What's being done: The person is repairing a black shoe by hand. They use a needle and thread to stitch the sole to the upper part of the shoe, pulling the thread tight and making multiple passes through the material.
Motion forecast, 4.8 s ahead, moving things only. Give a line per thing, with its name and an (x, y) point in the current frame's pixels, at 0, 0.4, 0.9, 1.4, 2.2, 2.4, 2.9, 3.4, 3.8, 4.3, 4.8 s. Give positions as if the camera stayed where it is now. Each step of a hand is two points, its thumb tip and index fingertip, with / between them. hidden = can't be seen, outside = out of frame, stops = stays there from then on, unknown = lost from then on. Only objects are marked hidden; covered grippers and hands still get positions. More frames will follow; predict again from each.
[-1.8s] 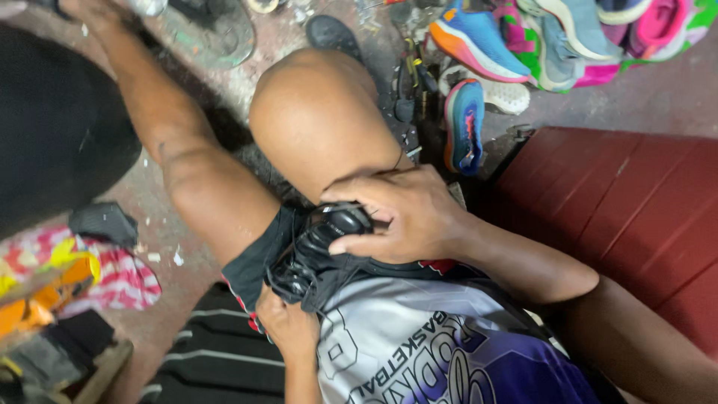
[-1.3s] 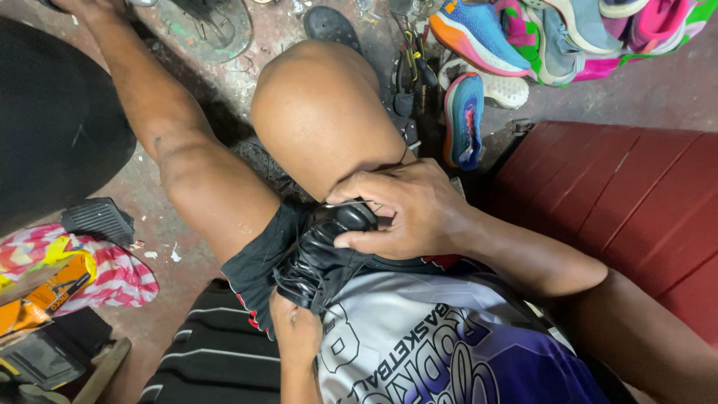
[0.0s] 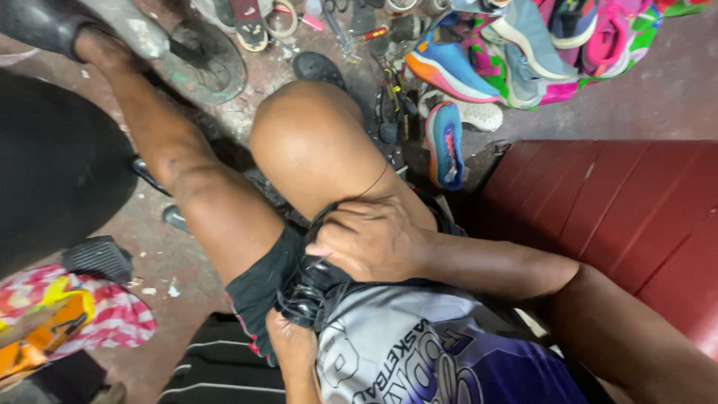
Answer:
black leather lace-up shoe: (314, 281) (316, 279) (299, 284) (301, 278) (307, 276) (313, 272) (325, 265) (330, 257) (350, 259) (265, 285) (278, 302)
wooden-handled stitching awl: (388, 211) (376, 216) (363, 223) (365, 226) (368, 225) (368, 221) hidden hidden hidden hidden (310, 258)
black stitching thread: (376, 181) (380, 180) hidden hidden hidden hidden (383, 172) (389, 168) (383, 166) (341, 217) (339, 207)
left hand: (307, 301)/(311, 293) (203, 336)/(212, 320) (255, 290)/(265, 274) (276, 259)/(280, 251) (281, 257)/(285, 251) (282, 254)/(286, 247) (294, 255)/(291, 251) (285, 247)/(289, 261) (380, 277)/(325, 217) (270, 303)/(249, 230) (265, 333)/(276, 248)
right hand: (317, 259)/(334, 246) (331, 248)/(349, 245) (332, 248)/(329, 219) (331, 237)/(334, 217) (336, 239)/(338, 221) (339, 238)/(339, 220) (346, 238)/(345, 218) (344, 235)/(347, 214) (344, 228)/(342, 213) (392, 186)/(376, 188) (345, 256)/(316, 248)

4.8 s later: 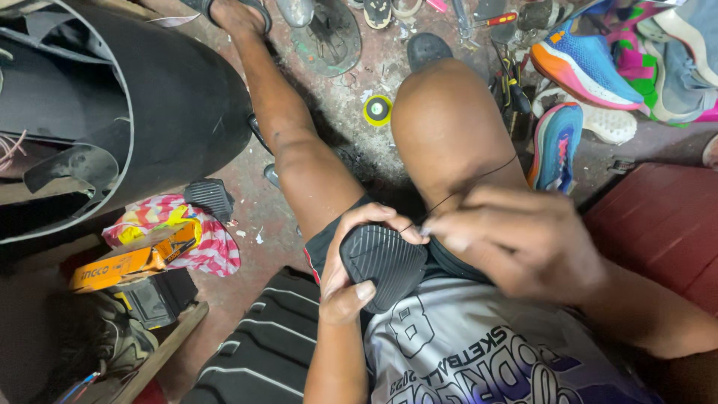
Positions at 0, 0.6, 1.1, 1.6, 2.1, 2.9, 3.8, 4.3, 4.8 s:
black leather lace-up shoe: (384, 265) (380, 259) (397, 247) (422, 232) (431, 236) (443, 229) (404, 245) (404, 246) (407, 241)
wooden-handled stitching awl: (426, 229) (378, 265) (408, 241) (446, 229) (461, 230) hidden (474, 217) (498, 224) (498, 217)
black stitching thread: (471, 182) (443, 167) stops
left hand: (368, 291)/(388, 213) (390, 295)/(388, 215) (387, 257)/(398, 198) (452, 262)/(429, 200) (446, 261)/(443, 194) (457, 256)/(448, 195) (362, 274)/(379, 247) (369, 266)/(392, 229) (391, 295)/(414, 236)
right hand: (462, 235)/(436, 220) (423, 273)/(395, 256) (455, 261)/(416, 236) (477, 250)/(446, 231) (501, 255)/(462, 234) (492, 260)/(471, 229) (513, 225)/(481, 216) (522, 241)/(499, 233) (525, 249)/(507, 231)

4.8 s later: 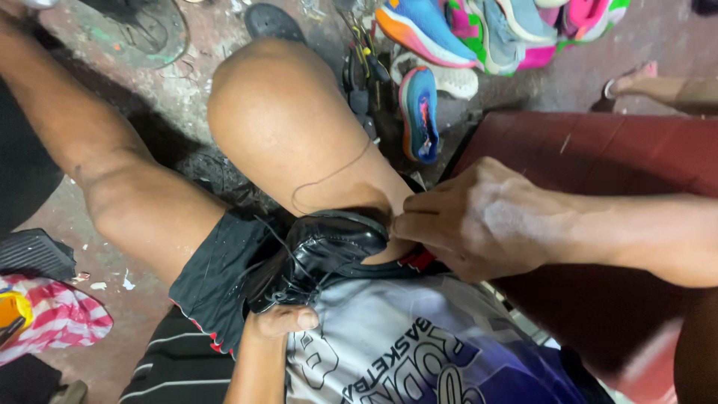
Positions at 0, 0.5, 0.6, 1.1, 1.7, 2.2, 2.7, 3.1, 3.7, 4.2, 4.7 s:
black leather lace-up shoe: (314, 256) (306, 256) (303, 256) (282, 265) (297, 258) (294, 254) (304, 255) (286, 247) (274, 248) (278, 236) (288, 232)
wooden-handled stitching awl: (392, 229) (385, 229) (384, 229) (358, 229) (346, 231) (368, 217) (394, 201) stops
black stitching thread: (331, 175) (331, 175) (331, 175) (331, 175) (331, 175) (331, 175) (331, 175) (331, 175) (331, 159) (341, 147) (185, 259)
left hand: (311, 321)/(321, 247) (322, 326)/(321, 244) (319, 326)/(316, 244) (243, 296)/(255, 234) (258, 315)/(280, 252) (226, 283)/(277, 238) (225, 354)/(274, 311) (175, 376)/(209, 326) (204, 289)/(192, 289) (152, 312)/(130, 281) (136, 325)/(135, 334)
right hand: (426, 244)/(406, 231) (401, 236)/(410, 231) (395, 236)/(404, 230) (362, 235)/(349, 232) (368, 224)/(359, 219) (365, 217)/(351, 215) (323, 331)/(324, 293) (285, 288)/(296, 271) (278, 260)/(299, 254) (286, 234)/(307, 232) (295, 240)/(319, 239)

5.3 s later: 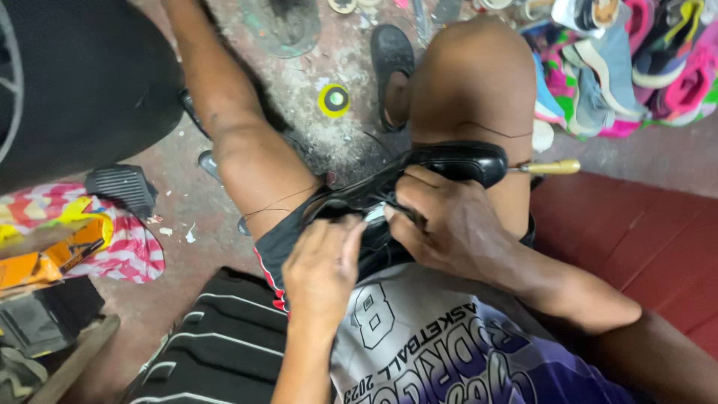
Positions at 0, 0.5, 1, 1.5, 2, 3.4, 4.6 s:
black leather lace-up shoe: (398, 185) (418, 180) (416, 183) (387, 204) (393, 197) (376, 215) (374, 216)
wooden-handled stitching awl: (549, 167) (549, 167) (549, 167) (549, 167) (463, 189) (460, 183) (456, 189)
black stitching thread: (275, 204) (516, 121) (468, 136) (450, 141) (442, 141) (428, 151) (422, 152)
left hand: (360, 219)/(352, 215) (333, 276)/(335, 268) (360, 241)/(365, 238) (371, 238)/(374, 220) (389, 218)/(408, 194) (364, 237)/(364, 205) (364, 228)/(366, 204)
right hand: (395, 211)/(406, 205) (394, 228)/(402, 214) (387, 254)/(392, 234) (465, 253)/(472, 211) (493, 204)/(487, 190) (485, 204)/(475, 187) (477, 190)/(464, 172)

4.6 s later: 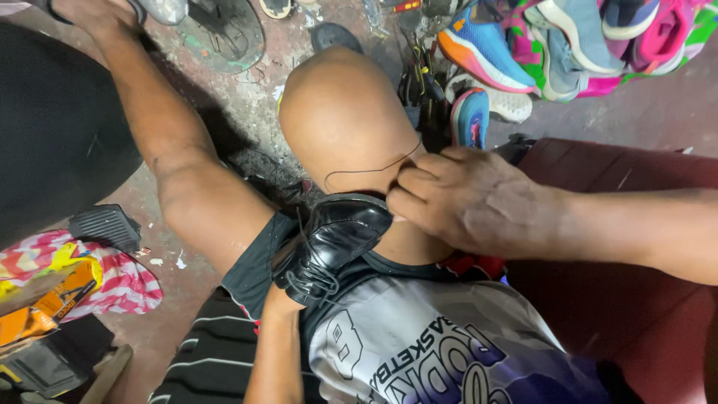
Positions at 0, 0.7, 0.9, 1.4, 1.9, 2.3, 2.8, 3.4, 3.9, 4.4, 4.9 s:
black leather lace-up shoe: (331, 244) (328, 245) (324, 253) (324, 249) (369, 208) (375, 225) (375, 225) (375, 225) (375, 225) (375, 225) (316, 265)
wooden-handled stitching awl: (396, 218) (404, 203) (408, 199) hidden hidden hidden hidden hidden hidden hidden (384, 225)
black stitching thread: (370, 169) (374, 172) (369, 177) (384, 178) (385, 174) (374, 170) (396, 192) (397, 217) (389, 172) (396, 239) hidden
left hand: (330, 251)/(330, 224) (315, 257)/(317, 235) (311, 265)/(314, 244) (245, 303)/(240, 284) (401, 221)/(400, 212) (339, 240)/(323, 214) (308, 240)/(295, 214) (419, 245)/(380, 161) (410, 241)/(345, 158) (388, 248)/(342, 189) (233, 309)/(229, 319)
right hand: (423, 212)/(406, 195) (410, 209)/(427, 189) (413, 210)/(445, 178) (440, 197)/(465, 150) (432, 239)/(444, 199) (408, 171)/(410, 157) (433, 187)/(417, 153) (418, 240)/(413, 227) (586, 40)/(582, 35) (418, 220)/(397, 191) (363, 249)/(338, 196)

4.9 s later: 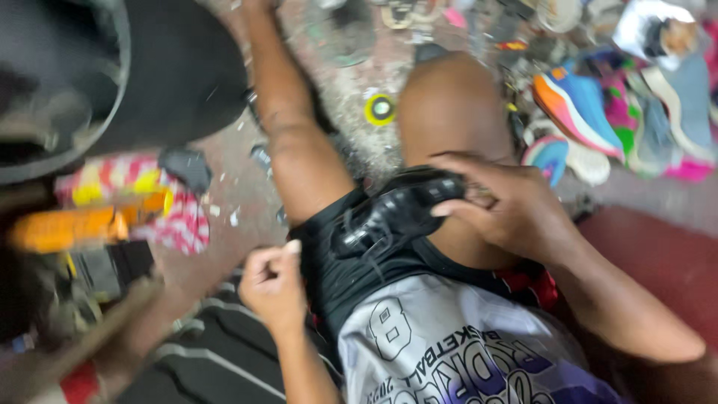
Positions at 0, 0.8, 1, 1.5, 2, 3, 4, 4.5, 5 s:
black leather lace-up shoe: (398, 213) (405, 203) (416, 200) (409, 202) (399, 206) (407, 198) (397, 200) (391, 205) (403, 221)
wooden-handled stitching awl: (477, 193) (509, 169) (525, 164) (513, 181) (491, 182) (495, 184) hidden hidden hidden
left hand: (292, 242)/(285, 250) (303, 237)/(300, 231) (347, 230)/(329, 200) (319, 231)/(329, 228) (252, 253)/(255, 268) (364, 230)/(362, 227) (364, 236)/(367, 212) (369, 230)/(377, 214) (369, 231)/(377, 219)
right hand: (442, 215)/(438, 158) (470, 194)/(465, 149) (482, 184)/(475, 142) (463, 194)/(466, 146) (444, 206)/(489, 190) (442, 206)/(467, 115) (432, 201)/(434, 156) (425, 192)/(433, 165) (438, 201)/(447, 170)

